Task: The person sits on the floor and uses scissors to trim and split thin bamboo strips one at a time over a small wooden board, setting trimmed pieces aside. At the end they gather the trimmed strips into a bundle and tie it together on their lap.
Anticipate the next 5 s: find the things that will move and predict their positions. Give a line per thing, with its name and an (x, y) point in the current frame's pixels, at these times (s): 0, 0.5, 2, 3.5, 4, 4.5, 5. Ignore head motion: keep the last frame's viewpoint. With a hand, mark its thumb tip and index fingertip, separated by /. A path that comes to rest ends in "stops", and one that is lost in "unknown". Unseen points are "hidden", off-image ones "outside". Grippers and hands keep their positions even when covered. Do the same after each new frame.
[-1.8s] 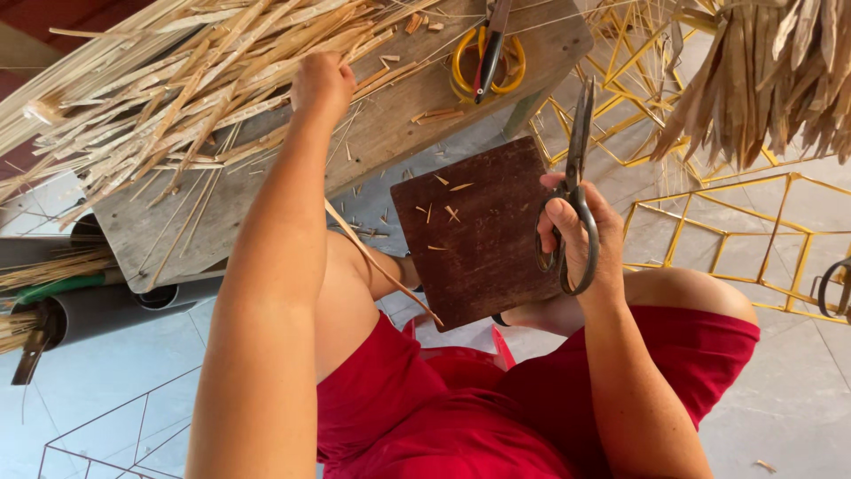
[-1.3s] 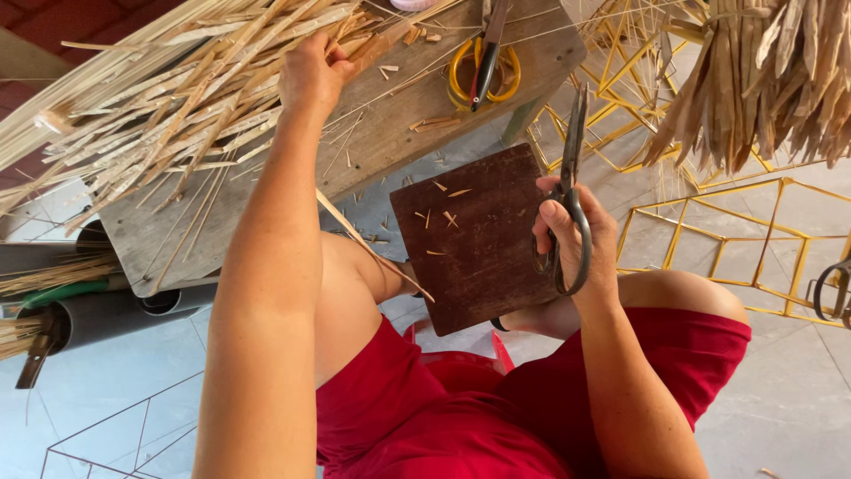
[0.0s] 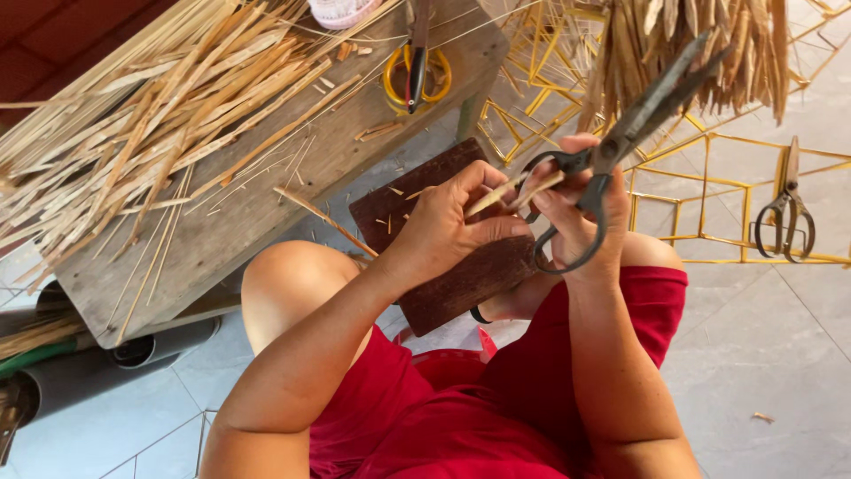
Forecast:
large black metal scissors: (605, 157) (516, 189) (503, 190) (489, 196) (523, 188) (501, 193) (481, 182)
handful of flat bamboo strips: (445, 226) (456, 215) (450, 220) (443, 220) (323, 146) (292, 181) (256, 89)
left hand: (521, 221)/(509, 199) (482, 174)/(485, 176) (476, 167)/(473, 172) (464, 157)/(465, 159) (281, 60)/(297, 66) (323, 111)/(313, 107) (259, 41)/(249, 22)
right hand: (536, 197)/(569, 144) (484, 212)/(502, 160) (469, 214)/(484, 179) (468, 219)/(473, 188) (507, 197)/(496, 183) (480, 203)/(477, 193) (461, 197)/(462, 185)

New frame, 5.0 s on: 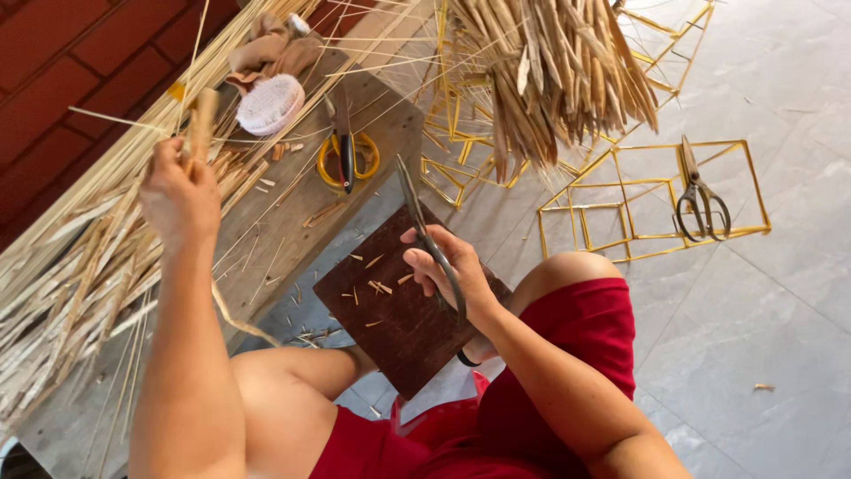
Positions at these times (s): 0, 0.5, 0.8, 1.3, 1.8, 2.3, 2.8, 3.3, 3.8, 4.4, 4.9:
large black metal scissors: (424, 236) (438, 241) (433, 244) (421, 262) (423, 259) (437, 235) (441, 236) (428, 250) (447, 240) stops
handful of flat bamboo strips: (199, 200) (361, 253) (383, 255) (374, 261) (376, 263) (379, 269) (374, 270) (378, 271) (330, 254) (199, 242) (168, 259)
left hand: (194, 158)/(182, 145) (388, 224)/(382, 228) (410, 239)/(407, 234) (392, 228)/(386, 231) (394, 229)/(393, 230) (393, 227)/(413, 228) (392, 231)/(391, 226) (400, 229)/(397, 226) (331, 207)/(349, 208) (242, 201)/(232, 194) (225, 184)/(200, 186)
right hand: (409, 254)/(408, 242) (418, 262)/(421, 222) (415, 264)/(419, 230) (396, 284)/(408, 235) (402, 282)/(407, 249) (413, 267)/(411, 235) (423, 256)/(420, 230) (411, 275)/(412, 243) (431, 255)/(425, 241) stops

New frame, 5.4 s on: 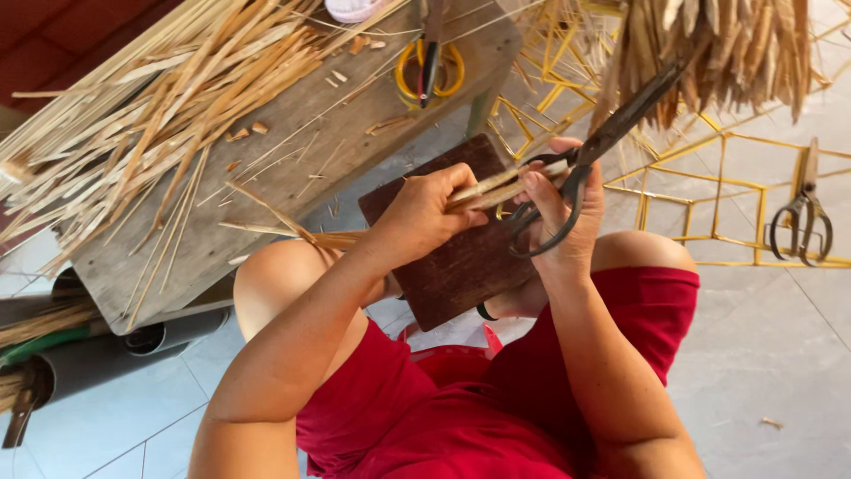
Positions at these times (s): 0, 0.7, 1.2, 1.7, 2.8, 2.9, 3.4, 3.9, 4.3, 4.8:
large black metal scissors: (585, 157) (499, 187) (494, 189) (509, 187) (490, 192) (489, 192) (527, 181) (522, 190) stops
handful of flat bamboo strips: (432, 210) (444, 181) (442, 191) (443, 192) (442, 196) (442, 196) (324, 148) (115, 114) (211, 148) (219, 153)
left hand: (487, 214)/(470, 193) (477, 161)/(470, 162) (478, 161)/(474, 165) (474, 161)/(471, 168) (472, 161)/(466, 157) (473, 161)/(467, 159) (322, 70)/(341, 83) (248, 43)/(245, 39) (294, 107)/(286, 93) (299, 90)/(283, 88)
right hand: (527, 176)/(556, 142) (463, 211)/(498, 159) (463, 208)/(488, 166) (474, 204)/(488, 175) (467, 217)/(474, 175) (468, 216)/(473, 178) (512, 190)/(504, 175) (512, 198)/(502, 186) (507, 205)/(501, 194) (500, 203)/(497, 192)

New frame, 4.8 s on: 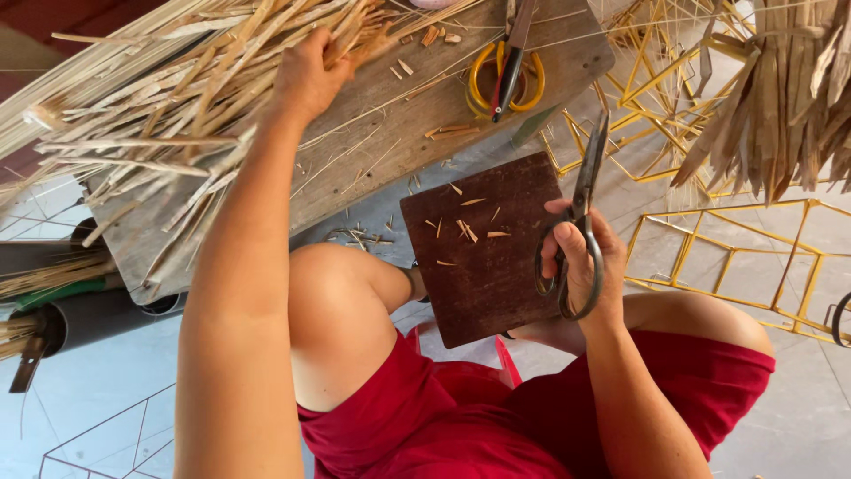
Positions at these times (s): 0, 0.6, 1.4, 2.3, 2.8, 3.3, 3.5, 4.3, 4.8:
large black metal scissors: (578, 217) (560, 203) (558, 198) (560, 192) (634, 173) (658, 186) (658, 183) (548, 204) (522, 214)
handful of flat bamboo strips: (259, 113) (302, 138) (273, 82) (369, 160) (418, 190) (435, 199) (439, 194) (472, 182) (353, 103)
left hand: (353, 59)/(336, 53) (413, 115)/(412, 104) outside (492, 119)/(498, 113) (536, 212)/(539, 182) (552, 200)/(552, 181) (551, 215)/(549, 183) (527, 154)/(523, 151) (319, 13)/(345, 22)
right hand: (558, 224)/(552, 209) (537, 210)/(533, 197) (532, 205)/(529, 192) (532, 203)/(535, 185) (582, 189)/(608, 159) (584, 204)/(626, 164) (583, 199)/(624, 162) (521, 215)/(534, 179) (502, 224)/(531, 210)

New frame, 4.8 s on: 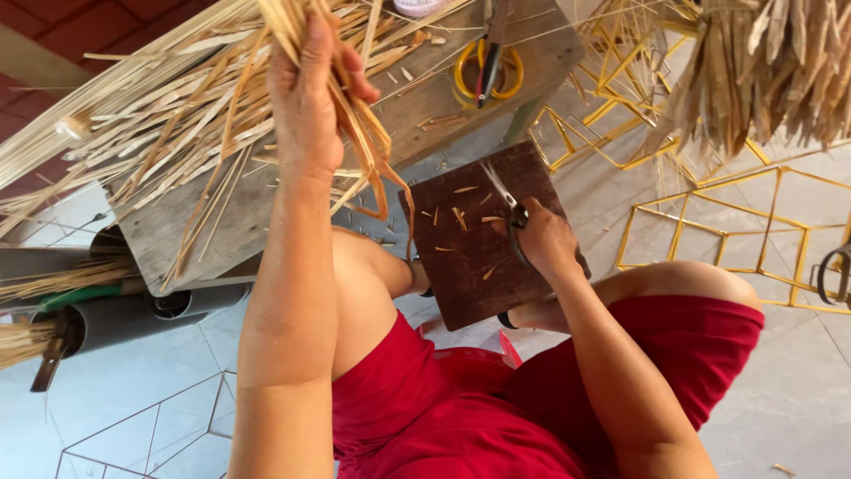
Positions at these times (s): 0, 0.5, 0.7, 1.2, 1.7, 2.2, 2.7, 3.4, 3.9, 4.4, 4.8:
large black metal scissors: (516, 213) (506, 221) (511, 225) (512, 231) (512, 230) (513, 234) (515, 230) (512, 231) (509, 230) (497, 227) (497, 227)
handful of flat bamboo strips: (348, 106) (269, 106) (294, 92) (331, 107) (148, 71) hidden hidden hidden hidden hidden hidden
large bundle of flat bamboo strips: (219, 100) (219, 100) (219, 100) (219, 100) (219, 100) (222, 102) (233, 122) (238, 131) (256, 135) (257, 132) (244, 145)
left hand: (316, 27)/(339, 36) outside outside (378, 28)/(376, 10) outside (348, 89)/(271, 21) (368, 141)/(313, 59) (370, 142)/(315, 72) (360, 144)/(336, 90) (352, 141)/(337, 99) (340, 142)/(324, 118)
right hand: (497, 223)/(525, 209) (505, 245)/(523, 214) (504, 244)/(525, 216) (507, 252)/(530, 227) (506, 249)/(528, 224) (507, 252)/(530, 230) (509, 248)/(532, 225) (506, 247)/(530, 226) (504, 246)/(528, 226) (481, 168)/(484, 132) (445, 97)/(442, 53)

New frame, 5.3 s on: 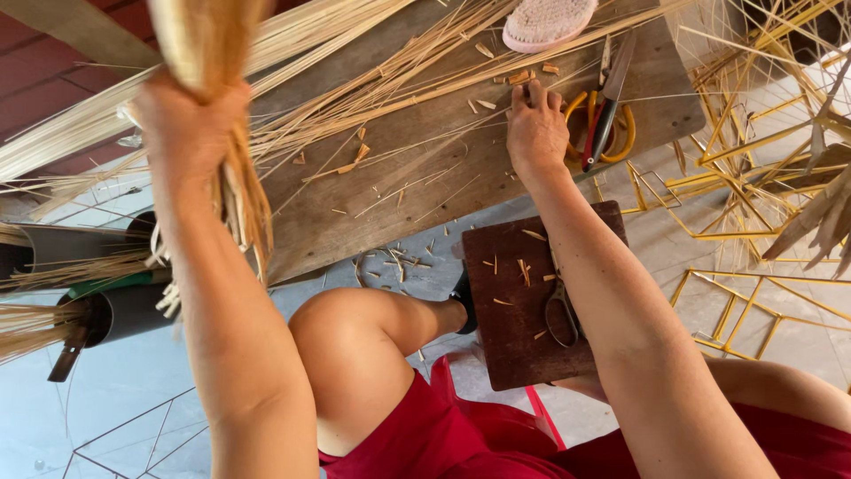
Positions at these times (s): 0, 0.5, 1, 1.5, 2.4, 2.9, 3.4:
large bundle of flat bamboo strips: (213, 120) (321, 140) (330, 104) (450, 30) (455, 35) (475, 52) (556, 110)
left hand: (241, 96)/(223, 75) (394, 117)/(380, 85) (460, 143)/(443, 109) (493, 72)/(477, 38) (488, 48)/(473, 57) (529, 81)/(510, 46) (566, 139)/(577, 90)
right hand: (509, 116)/(517, 88) (470, 137)/(471, 93) (480, 125)/(471, 68) (453, 82)/(471, 26) (446, 110)/(460, 82) (480, 167)/(522, 88) (604, 184)/(601, 167)

